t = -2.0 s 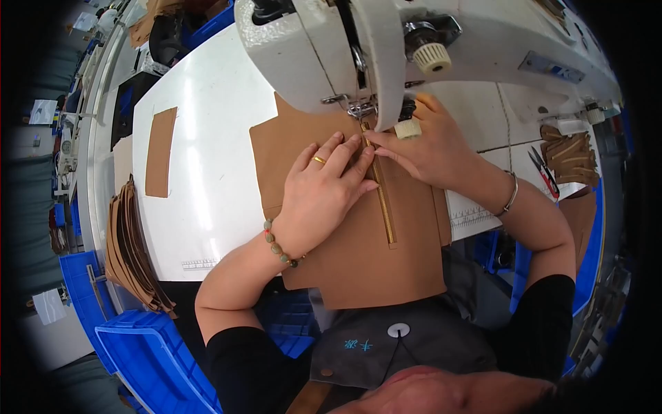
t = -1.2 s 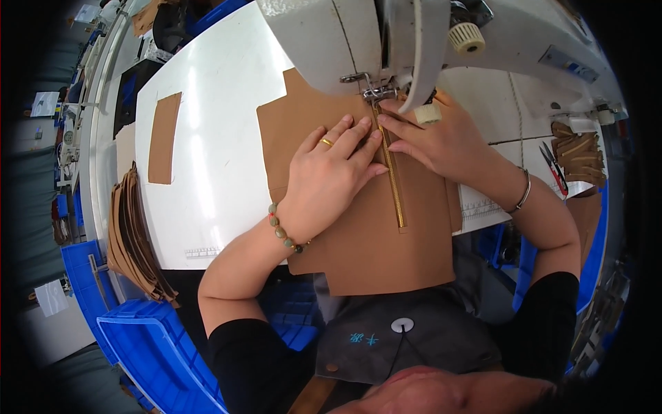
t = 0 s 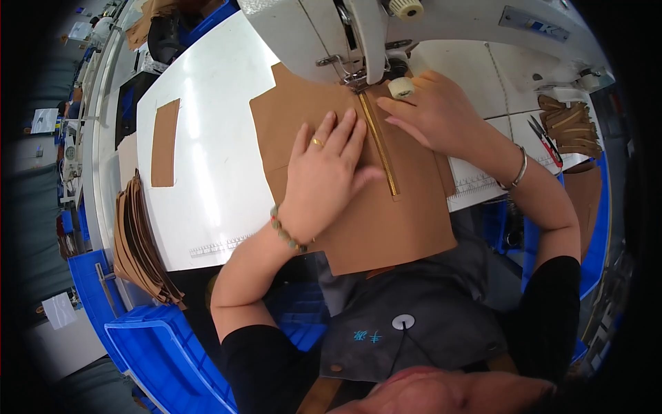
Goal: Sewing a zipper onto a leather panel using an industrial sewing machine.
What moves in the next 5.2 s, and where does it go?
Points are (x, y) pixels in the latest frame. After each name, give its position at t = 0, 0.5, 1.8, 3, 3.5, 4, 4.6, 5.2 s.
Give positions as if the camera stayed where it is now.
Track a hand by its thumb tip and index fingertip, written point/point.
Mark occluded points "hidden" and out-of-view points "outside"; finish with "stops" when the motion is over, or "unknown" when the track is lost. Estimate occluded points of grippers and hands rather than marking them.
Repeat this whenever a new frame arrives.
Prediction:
brown leather panel with gold zipper: (358, 155) (351, 139) (346, 137) (356, 158) (357, 156) (353, 158) stops
left hand: (374, 167)/(361, 116) (350, 194)/(359, 177) (335, 183)/(344, 171) (367, 236)/(391, 201) (400, 252)/(388, 204) (389, 205)/(376, 147) (393, 214)/(368, 143) (392, 213)/(368, 143)
right hand: (390, 115)/(396, 109) (434, 197)/(442, 191) (409, 209)/(407, 199) (424, 231)/(409, 215) (424, 208)/(420, 194) (413, 221)/(403, 201) (396, 181)/(368, 120) (398, 187)/(378, 128)

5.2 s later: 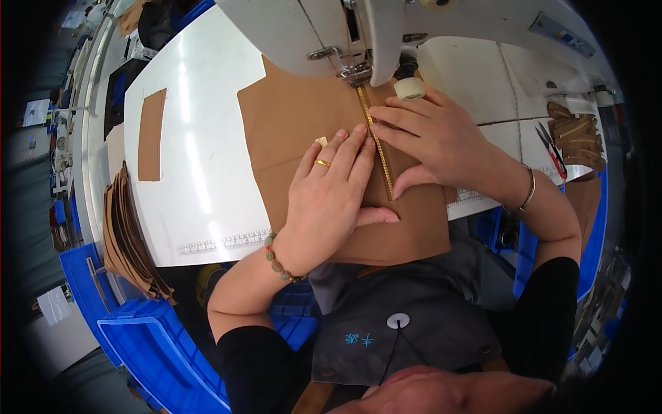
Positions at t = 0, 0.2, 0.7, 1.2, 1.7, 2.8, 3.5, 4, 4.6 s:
brown leather panel with gold zipper: (350, 151) (350, 150) (345, 123) (343, 113) (341, 110) (331, 96) (323, 91) (317, 81) (315, 81)
left hand: (389, 216)/(368, 141) (391, 217)/(370, 139) (381, 173)/(353, 100) (373, 164)/(347, 103) (370, 163)/(357, 113) (375, 178)/(358, 124) (374, 161)/(356, 109) (371, 145)/(354, 96) (371, 140)/(357, 97)
right hand: (397, 189)/(380, 125) (400, 188)/(383, 124) (394, 163)/(379, 109) (396, 172)/(381, 125) (394, 174)/(379, 130) (387, 150)/(389, 125) (386, 143)/(377, 109) (397, 104)/(386, 95) (387, 129)/(378, 98)

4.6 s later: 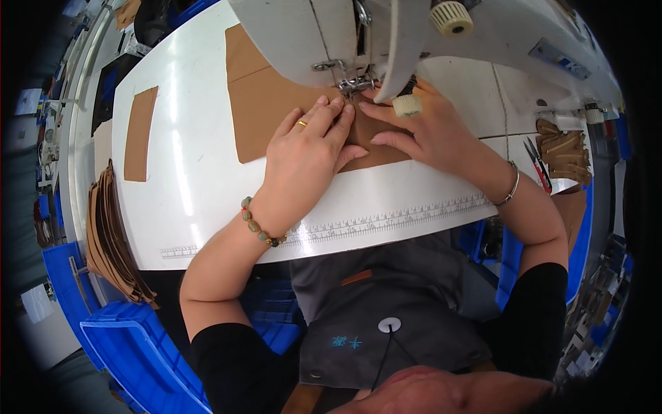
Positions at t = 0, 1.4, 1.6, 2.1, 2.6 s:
brown leather panel with gold zipper: (308, 89) (307, 76) stops

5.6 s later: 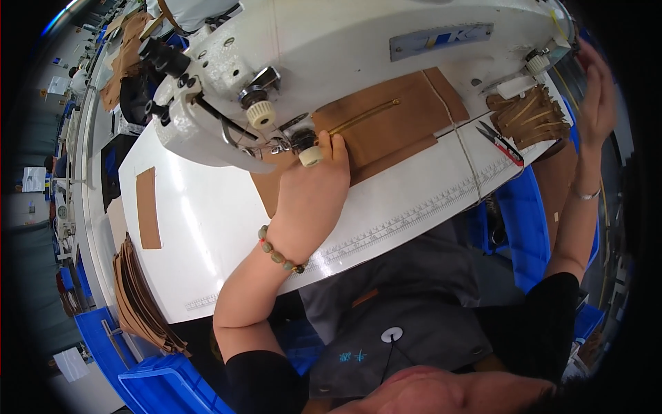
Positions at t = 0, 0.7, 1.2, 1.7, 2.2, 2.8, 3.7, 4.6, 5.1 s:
brown leather panel with gold zipper: (362, 122) (379, 130) (364, 137) (347, 136) (335, 137) (333, 135) (332, 136) (341, 133) (338, 127)
left hand: (333, 174)/(330, 139) (345, 170)/(351, 138) (331, 193)/(333, 159) (290, 186)/(297, 162) (301, 197)/(302, 174) (290, 153)/(279, 125) (293, 119)/(291, 102) (317, 191)/(307, 159) (322, 179)/(312, 150)

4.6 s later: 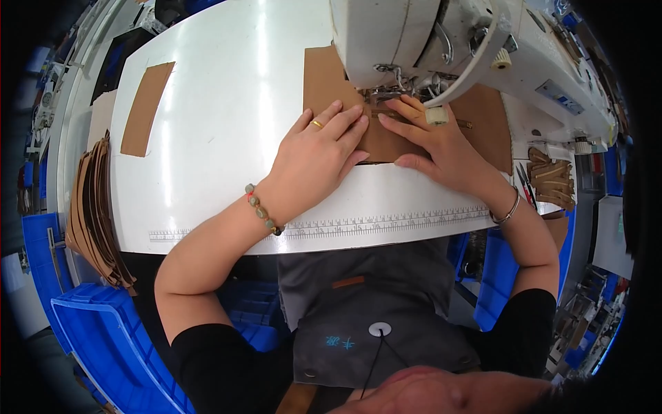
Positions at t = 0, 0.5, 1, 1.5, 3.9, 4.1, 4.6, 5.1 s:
brown leather panel with gold zipper: (410, 110) (411, 104) (393, 100) (404, 102) (425, 102) stops
left hand: (359, 154)/(364, 118) (371, 145)/(373, 112) (363, 141)/(360, 110) (379, 140)/(373, 110) (357, 145)/(362, 119) stops
right hand: (397, 162)/(381, 119) (409, 154)/(396, 113) unknown

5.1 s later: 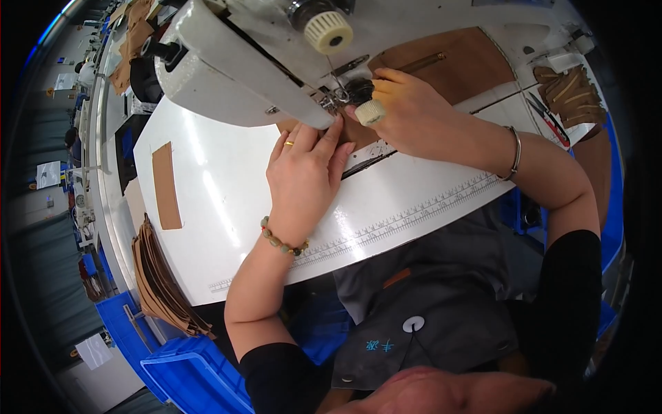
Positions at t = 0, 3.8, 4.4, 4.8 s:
brown leather panel with gold zipper: (393, 70) (392, 74) (407, 157) (402, 175)
left hand: (349, 145)/(339, 120) (393, 151)/(391, 121) (405, 213)/(406, 175) (369, 194)/(371, 166)

